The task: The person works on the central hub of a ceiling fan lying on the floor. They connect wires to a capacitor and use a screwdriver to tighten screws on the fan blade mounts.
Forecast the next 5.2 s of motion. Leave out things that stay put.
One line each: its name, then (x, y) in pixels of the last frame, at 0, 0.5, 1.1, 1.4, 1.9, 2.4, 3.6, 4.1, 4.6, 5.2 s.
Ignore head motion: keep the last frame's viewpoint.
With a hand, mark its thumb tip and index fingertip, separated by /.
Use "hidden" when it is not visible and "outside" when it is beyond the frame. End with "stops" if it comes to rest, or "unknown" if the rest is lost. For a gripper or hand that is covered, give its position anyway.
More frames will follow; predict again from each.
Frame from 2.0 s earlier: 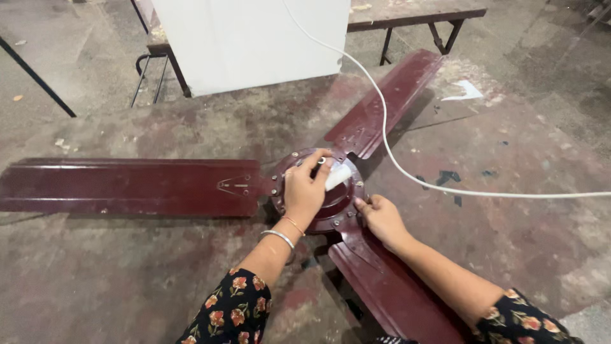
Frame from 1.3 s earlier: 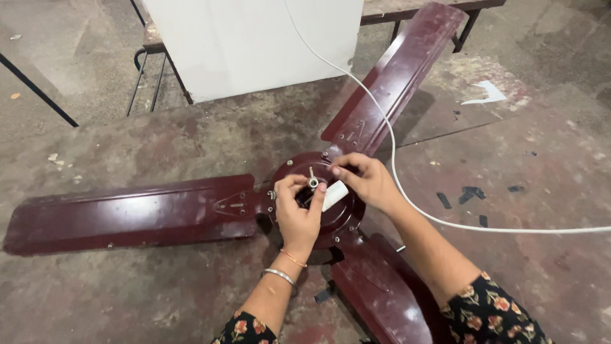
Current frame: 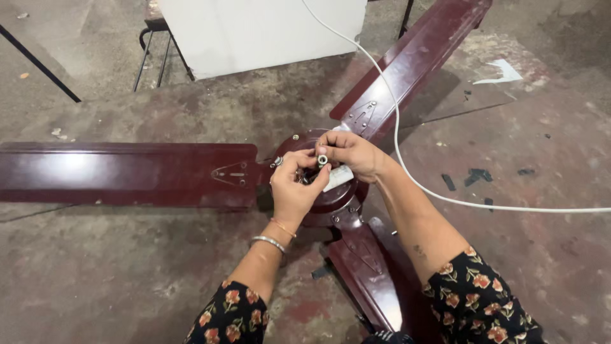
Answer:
maroon three-blade ceiling fan: (318, 178) (323, 181) (321, 177) (321, 178) (318, 195) (321, 192) (319, 191) (329, 224) (336, 234) (338, 230)
left hand: (327, 166)/(313, 163) (334, 165)/(316, 167) (338, 161)/(321, 165) (338, 162)/(320, 144) (331, 157)/(341, 152) (329, 165)/(338, 169) (322, 166)/(334, 166) (343, 200)/(351, 199) (357, 196)/(362, 199) (363, 187)/(353, 189)
right hand: (320, 150)/(319, 153) (322, 152)/(330, 154) (331, 147)/(325, 131) (326, 154)/(341, 146) (333, 168)/(344, 161) (333, 174)/(340, 169) (326, 180)/(338, 169) (345, 213)/(357, 206) (359, 214)/(369, 209) (360, 209)/(370, 198)

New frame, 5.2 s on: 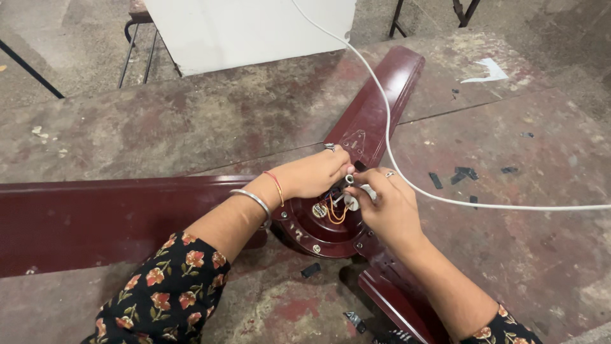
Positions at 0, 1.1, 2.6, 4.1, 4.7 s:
maroon three-blade ceiling fan: (327, 210) (331, 208) (314, 242) (220, 186) (212, 194)
left hand: (351, 169)/(342, 171) (365, 179)/(356, 174) (263, 194)/(252, 211) (167, 167)/(168, 177) (157, 170)/(132, 163)
right hand: (348, 188)/(357, 178) (382, 218)/(388, 207) (366, 233)/(366, 219) (258, 167)/(258, 154) (262, 174)/(263, 157)

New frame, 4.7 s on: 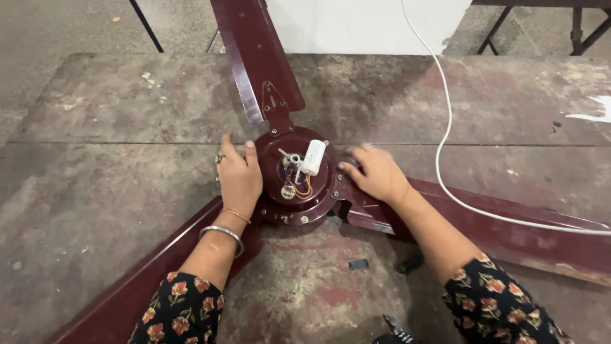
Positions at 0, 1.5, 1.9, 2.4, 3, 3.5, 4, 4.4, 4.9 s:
black-handled screwdriver: (412, 262) (393, 148) (410, 173) (402, 180) (374, 185) (385, 177) (384, 179) (356, 196) (350, 203)
left hand: (249, 142)/(228, 131) (329, 216)/(340, 185) (343, 219)/(342, 200) (354, 239)/(359, 233) (347, 231)/(348, 217) (346, 241)/(347, 227) (308, 234)/(299, 207) (311, 232)/(304, 198) (313, 233)/(306, 200)
right hand: (340, 166)/(344, 150) (386, 150)/(386, 154) (397, 160)/(379, 167) (386, 171)/(381, 172) (380, 187)/(369, 175) (372, 182)/(368, 177) (369, 191)/(401, 156) (347, 206)/(356, 177) (345, 212)/(352, 187)

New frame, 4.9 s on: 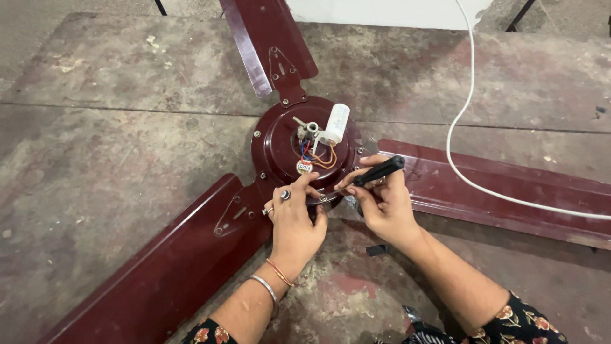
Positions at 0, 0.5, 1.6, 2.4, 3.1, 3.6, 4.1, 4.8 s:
black-handled screwdriver: (363, 179) (353, 168) (400, 125) (396, 123) (374, 120) (378, 114) (386, 131) (417, 146)
left hand: (319, 211)/(314, 173) (320, 213)/(316, 176) (384, 200)/(369, 166) (386, 206)/(366, 171) stops
right hand: (355, 189)/(366, 161) (344, 182)/(357, 141) (390, 133)/(431, 91) (401, 113)/(415, 90) (365, 85)/(351, 100) (380, 57)/(402, 97) (424, 67)/(414, 112) (409, 119)/(409, 142)

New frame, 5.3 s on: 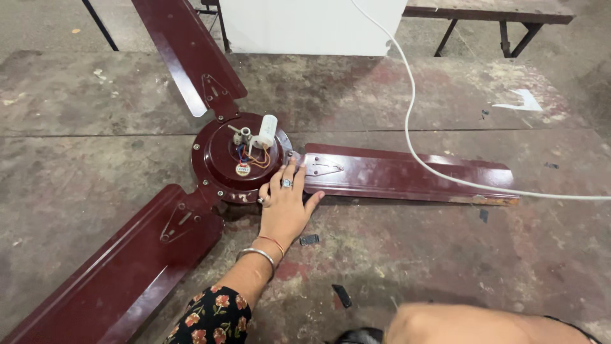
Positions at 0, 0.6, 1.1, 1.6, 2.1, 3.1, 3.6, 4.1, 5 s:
black-handled screwdriver: hidden hidden (362, 177) (318, 129) (314, 127) (313, 129) (312, 123) (318, 129) (331, 122)

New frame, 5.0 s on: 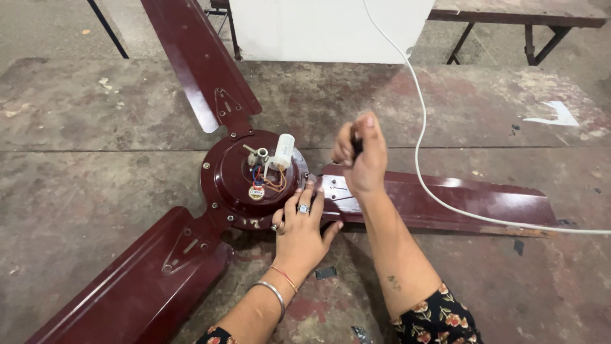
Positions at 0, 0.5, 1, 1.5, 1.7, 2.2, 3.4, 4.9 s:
black-handled screwdriver: (353, 147) (321, 147) (324, 142) (328, 139) (328, 138) (330, 137) (326, 146) (331, 141)
left hand: (339, 226)/(321, 193) (338, 227)/(320, 191) (336, 226)/(321, 189) (313, 206)/(306, 179) (314, 201)/(302, 171) (315, 200)/(300, 176) (315, 202)/(305, 180) (315, 204)/(304, 180)
right hand: (370, 117)/(358, 135) (332, 124)/(335, 122) (336, 124)/(333, 114) (334, 118)/(339, 105) (339, 117)/(339, 102) (339, 119)/(341, 101) (337, 132)/(339, 117) (345, 124)/(348, 105)

